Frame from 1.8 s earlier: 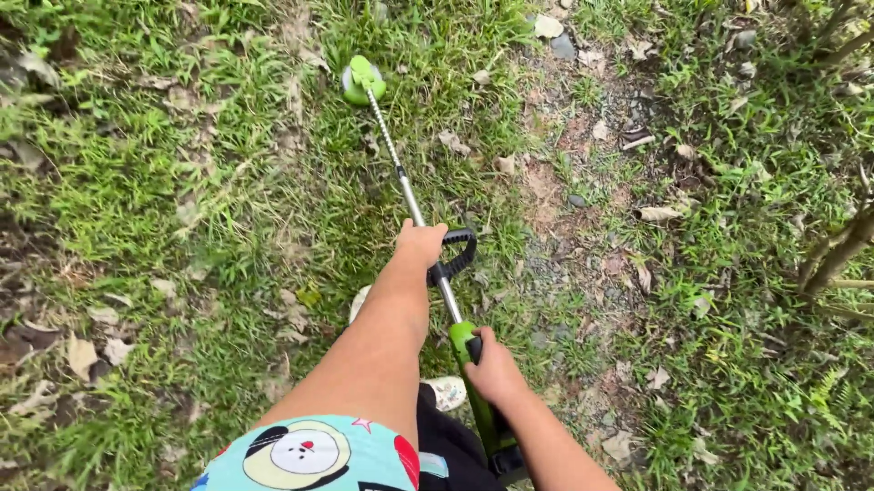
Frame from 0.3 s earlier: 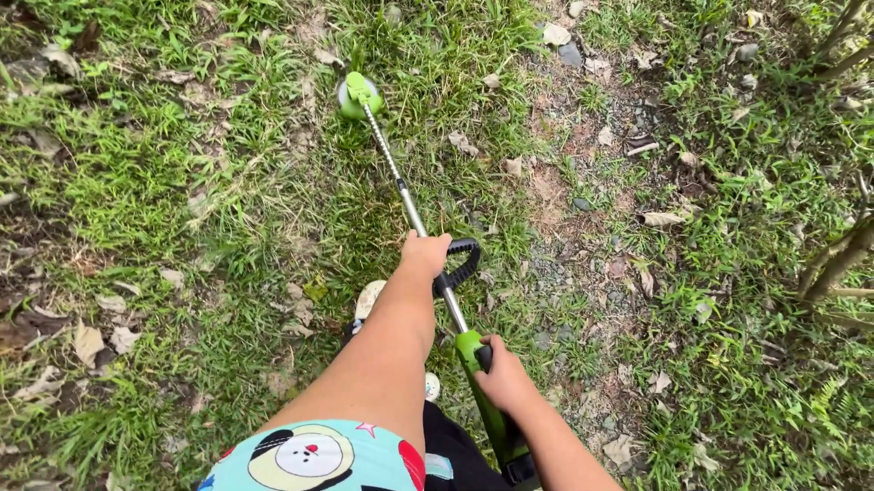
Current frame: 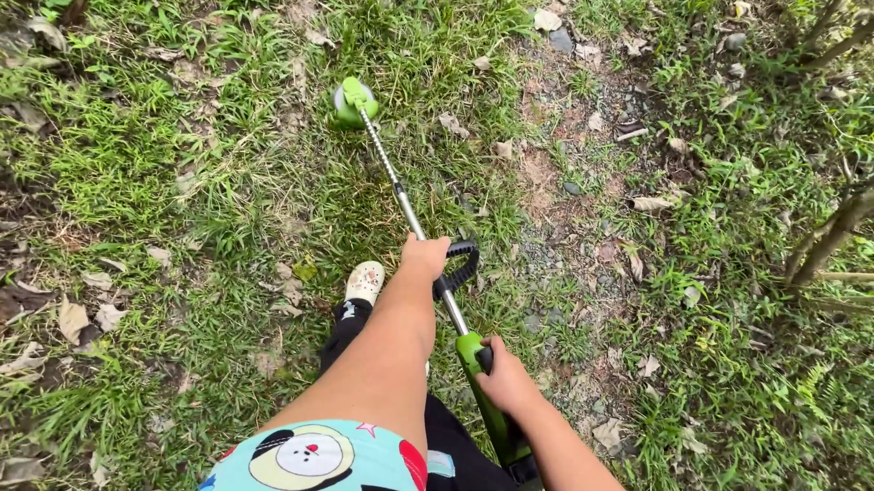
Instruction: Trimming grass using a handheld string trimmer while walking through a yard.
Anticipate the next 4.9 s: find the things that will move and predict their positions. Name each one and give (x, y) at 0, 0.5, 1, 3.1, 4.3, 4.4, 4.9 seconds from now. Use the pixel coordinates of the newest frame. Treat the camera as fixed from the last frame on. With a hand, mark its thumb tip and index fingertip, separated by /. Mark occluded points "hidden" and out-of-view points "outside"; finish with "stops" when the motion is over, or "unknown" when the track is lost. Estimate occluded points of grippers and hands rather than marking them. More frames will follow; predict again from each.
green and silver string trimmer: (445, 291) (463, 318) (475, 310) (482, 255) (515, 393) (514, 397) (513, 412)
left hand: (442, 248)/(433, 248) (455, 296)/(459, 289) (470, 280)/(477, 281) (504, 218)/(495, 214) (519, 371)/(523, 365) (514, 373)/(519, 370) (520, 381)/(524, 381)
right hand: (480, 378)/(480, 346) (487, 409)/(492, 376) (487, 406)/(496, 374) (466, 340)/(481, 318) outside/(526, 460) outside/(525, 466) outside/(523, 486)

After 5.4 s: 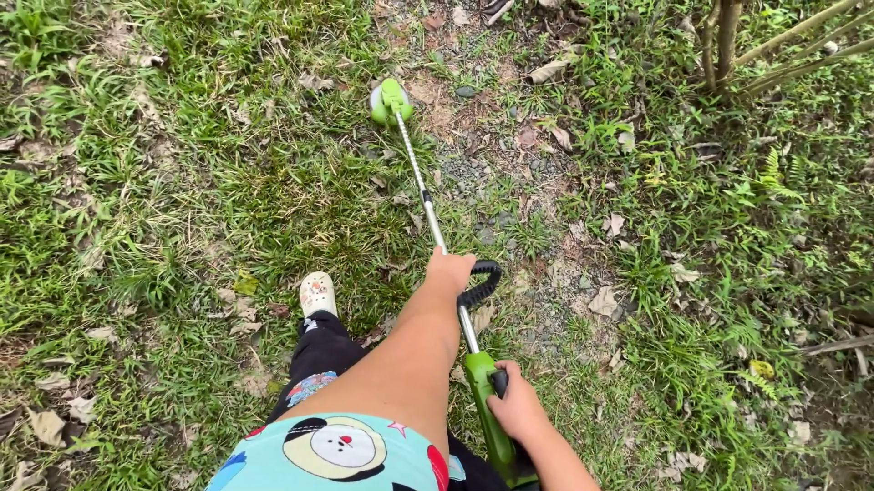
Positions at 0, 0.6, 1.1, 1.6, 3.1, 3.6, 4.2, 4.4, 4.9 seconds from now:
green and silver string trimmer: (462, 308) (437, 286) (422, 269) (408, 261) (349, 241) (325, 214) (336, 205) (351, 210) (362, 219)
left hand: (459, 277)/(464, 276) (432, 257)/(438, 258) (418, 228)/(423, 232) (407, 229)/(410, 229) (336, 203)/(339, 203) (313, 190)/(322, 189) (330, 181)/(338, 179) (346, 183)/(353, 183) (360, 171)/(354, 173)
right hand: (491, 400)/(495, 366) (464, 373)/(470, 342) (445, 357)/(452, 326) (436, 349)/(443, 320) (394, 319)/(395, 288) (363, 288)/(367, 261) (371, 284)/(376, 256) (379, 289)/(386, 260) (393, 304)/(400, 275)

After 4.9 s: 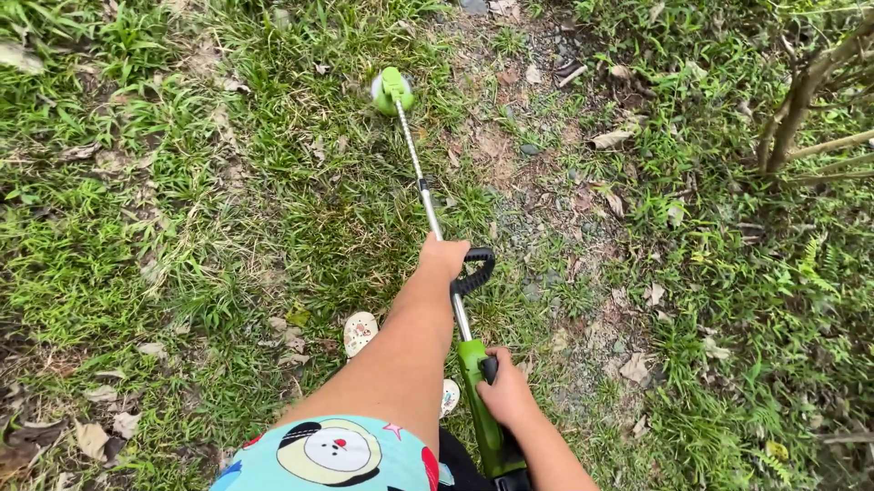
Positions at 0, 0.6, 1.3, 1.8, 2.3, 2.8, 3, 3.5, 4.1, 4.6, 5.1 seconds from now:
green and silver string trimmer: (456, 295) (429, 304) (418, 304) (442, 294) (472, 291) (496, 308) (499, 313) (512, 344) (479, 289) (466, 256) (462, 254)
left hand: (462, 249)/(450, 246) (418, 278)/(423, 275) (412, 264)/(404, 263) (439, 260)/(440, 263) (470, 263)/(464, 247) (491, 281)/(483, 253) (494, 287)/(487, 256) (513, 316)/(502, 299) (478, 269)/(472, 250) (465, 245)/(460, 230) (456, 240)/(457, 228)
right hand: (482, 386)/(486, 353) (475, 389)/(473, 355) (470, 407)/(474, 346) (507, 394)/(506, 357) (534, 395)/(537, 365) (559, 427)/(563, 392) (567, 438)/(570, 403) (574, 455)/(576, 412) (531, 401)/(543, 365) (512, 381)/(523, 349) (502, 375)/(517, 341)

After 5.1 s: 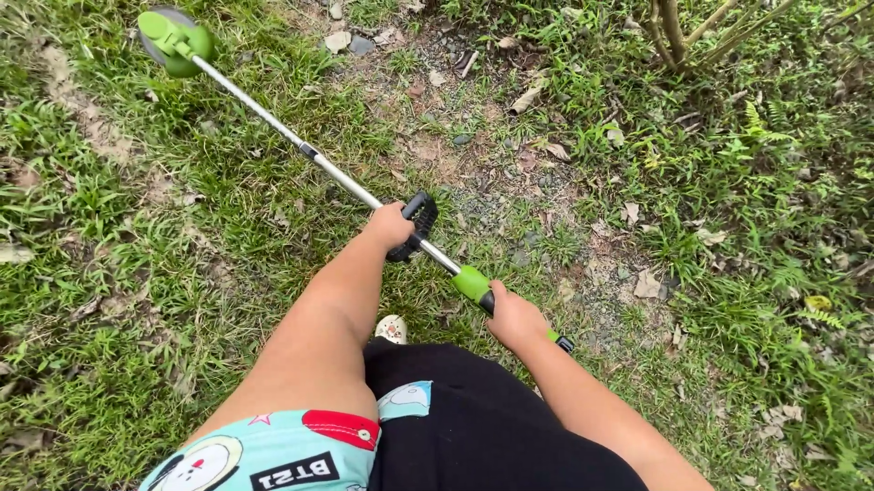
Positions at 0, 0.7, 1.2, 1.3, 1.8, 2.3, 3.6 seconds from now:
green and silver string trimmer: (417, 239) (414, 239) (414, 234) (412, 235) (420, 226) (436, 221) (406, 192)
left hand: (409, 231)/(409, 222) (409, 233)/(410, 224) (408, 228)/(407, 219) (406, 225)/(407, 218) (414, 214)/(414, 200) (428, 207)/(430, 209) (404, 178)/(405, 178)
right hand: (491, 321)/(493, 289) (489, 322)/(489, 291) (486, 316)/(488, 286) (484, 313)/(486, 284) (483, 302)/(486, 276) (497, 293)/(496, 267) (448, 243)/(449, 222)

